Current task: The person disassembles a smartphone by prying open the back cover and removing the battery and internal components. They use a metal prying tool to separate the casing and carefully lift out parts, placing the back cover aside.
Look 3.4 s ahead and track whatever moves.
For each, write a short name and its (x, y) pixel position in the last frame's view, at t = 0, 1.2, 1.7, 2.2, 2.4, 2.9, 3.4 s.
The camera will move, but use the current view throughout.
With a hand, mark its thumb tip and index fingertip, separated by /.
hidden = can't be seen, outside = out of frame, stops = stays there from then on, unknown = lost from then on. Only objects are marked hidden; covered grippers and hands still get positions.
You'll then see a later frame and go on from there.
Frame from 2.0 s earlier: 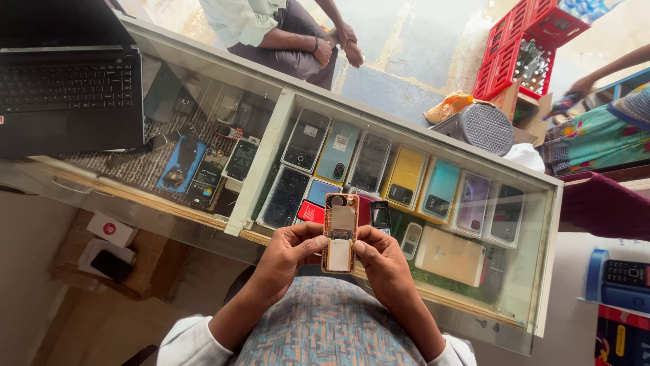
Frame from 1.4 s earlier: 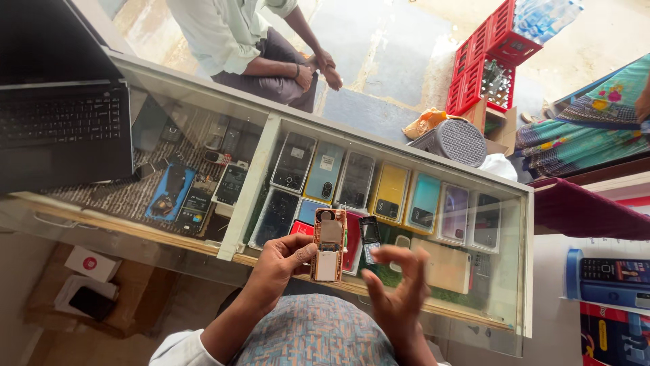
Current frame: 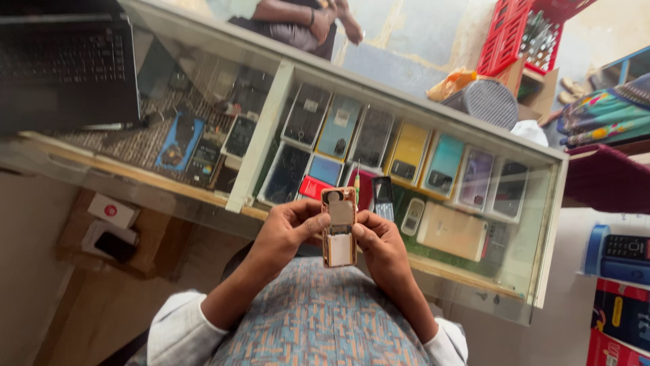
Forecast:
opened rose-gold phone body: (339, 227) (294, 228) (300, 231) outside outside outside outside
left hand: (325, 218)/(334, 213) (292, 200)/(302, 208) (316, 208)/(320, 218) outside outside outside outside
right hand: (357, 228)/(350, 227) (314, 229)/(305, 232) (315, 269)/(317, 278) outside outside outside outside

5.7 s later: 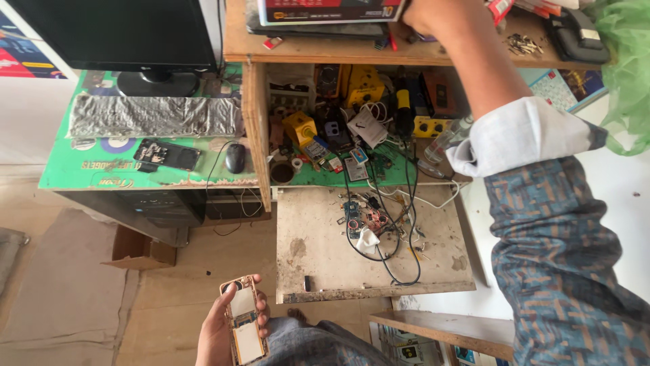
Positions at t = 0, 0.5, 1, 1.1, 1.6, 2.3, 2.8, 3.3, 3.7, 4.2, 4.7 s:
opened rose-gold phone body: (245, 319) (229, 323) (134, 301) (80, 298) outside outside outside outside outside outside outside
left hand: (230, 287)/(259, 279) (213, 290)/(243, 281) (83, 273)/(145, 252) (12, 275)/(95, 242) outside outside outside outside outside outside outside

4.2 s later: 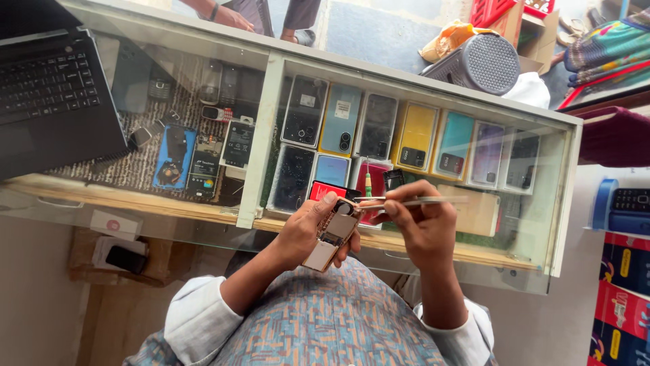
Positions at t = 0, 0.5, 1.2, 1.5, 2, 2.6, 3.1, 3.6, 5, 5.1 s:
metal tweezers: (411, 201) (408, 231) (415, 233) (469, 221) (362, 243) (363, 256) (355, 253) (365, 262) (358, 273) (355, 284)
left hand: (329, 192)/(358, 223) (338, 196)/(371, 207) (334, 208)/(368, 219) (333, 207)/(380, 199) (334, 206)/(363, 231) (338, 213)/(367, 236) (335, 212)/(361, 238) (329, 221)/(357, 247) (327, 224)/(367, 215) (325, 225)/(368, 216)
right hand: (390, 201)/(390, 194) (381, 218)/(386, 212) (395, 232)/(397, 218) (456, 224)/(435, 224) (351, 226)/(351, 213) (348, 233)/(359, 227) (347, 230)/(349, 222) (349, 235)/(358, 225) (349, 237)/(351, 224) (347, 243)/(353, 232)

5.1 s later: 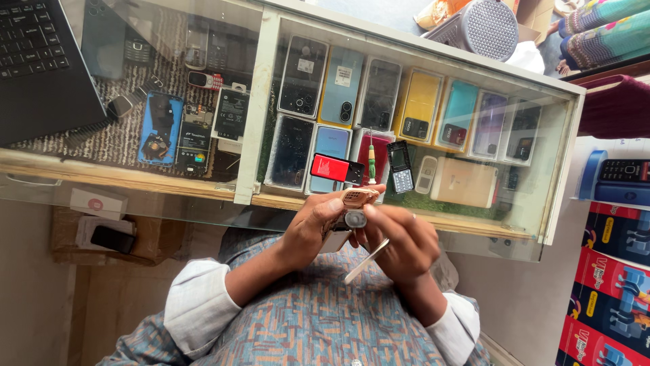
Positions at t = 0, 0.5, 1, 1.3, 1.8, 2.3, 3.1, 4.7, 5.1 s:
opened rose-gold phone body: (345, 219) (347, 223) (345, 216) (343, 208) (342, 200) (343, 199) (339, 203) (341, 206) (341, 209)
metal tweezers: (370, 259) (366, 274) (363, 274) (362, 270) (359, 263) (356, 274) (453, 211) hidden (422, 217)
left hand: (337, 199)/(380, 189) (335, 205)/(381, 194) (330, 187)/(374, 189) (329, 177)/(374, 175) (326, 167)/(371, 166) (325, 164)/(375, 165) (323, 160)/(375, 161) (328, 162)/(377, 165) (329, 164)/(377, 167)
right hand: (358, 217)/(368, 206) (359, 230)/(375, 226) (356, 226)/(366, 217) (353, 225)/(363, 216) (349, 218)/(356, 206) (351, 228)/(342, 223) (499, 194)/(431, 202) unknown

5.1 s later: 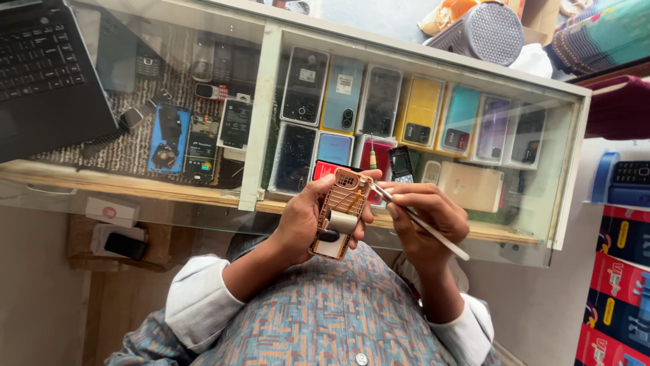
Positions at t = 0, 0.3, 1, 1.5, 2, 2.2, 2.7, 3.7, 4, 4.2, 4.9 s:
opened rose-gold phone body: (340, 215) (340, 215) (339, 219) (340, 220) (346, 221) (350, 221) (351, 221) (355, 221) (353, 224) (348, 223) (340, 213)
metal tweezers: (419, 222) (413, 222) (410, 220) (432, 216) (436, 199) (441, 197) (432, 208) (430, 181) (418, 174) (418, 176) (429, 208)
left hand: (327, 171)/(375, 172) (327, 173)/(373, 175) (329, 176)/(370, 182) (333, 178)/(372, 182) (341, 190)/(371, 186) (346, 198)/(371, 192) (349, 213)/(360, 204) (351, 197)/(365, 199) (347, 193)/(361, 195) (341, 186)/(360, 189) (328, 178)/(362, 178)
right hand: (392, 202)/(399, 197) (385, 200)/(391, 197) (376, 202)/(383, 199) (402, 199)/(408, 193) (413, 190)/(416, 178) (410, 187)/(415, 177) (404, 194)/(409, 191) (403, 183)/(404, 171) (404, 174)/(396, 160) (417, 173)/(411, 158) (398, 204)/(404, 190)

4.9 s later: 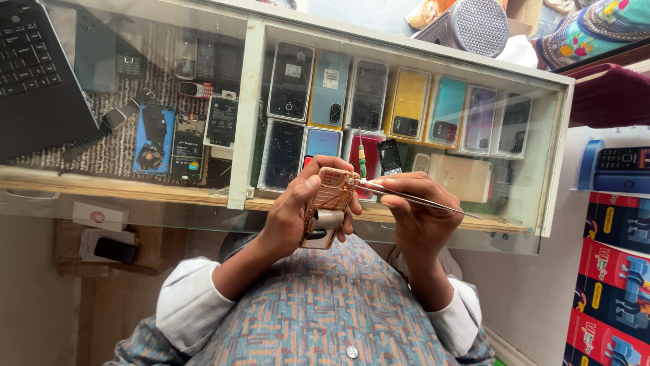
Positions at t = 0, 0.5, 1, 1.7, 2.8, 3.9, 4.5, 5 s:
metal tweezers: (416, 199) (419, 209) (451, 206) (409, 214) (428, 193) (415, 209) (401, 213) (458, 257)
left hand: (314, 173)/(349, 171) (319, 178)/(348, 170) (305, 162)/(346, 164) (311, 164)/(361, 165) (332, 185)/(365, 183) (333, 190)/(363, 195) (330, 187)/(353, 197) (326, 180)/(355, 186)
right hand: (385, 196)/(391, 183) (374, 199)/(384, 189) (426, 208)/(423, 191) (369, 200)/(380, 191) (387, 183)/(398, 169) (380, 198)/(400, 187) (367, 197)/(379, 196) (438, 214)/(454, 224)

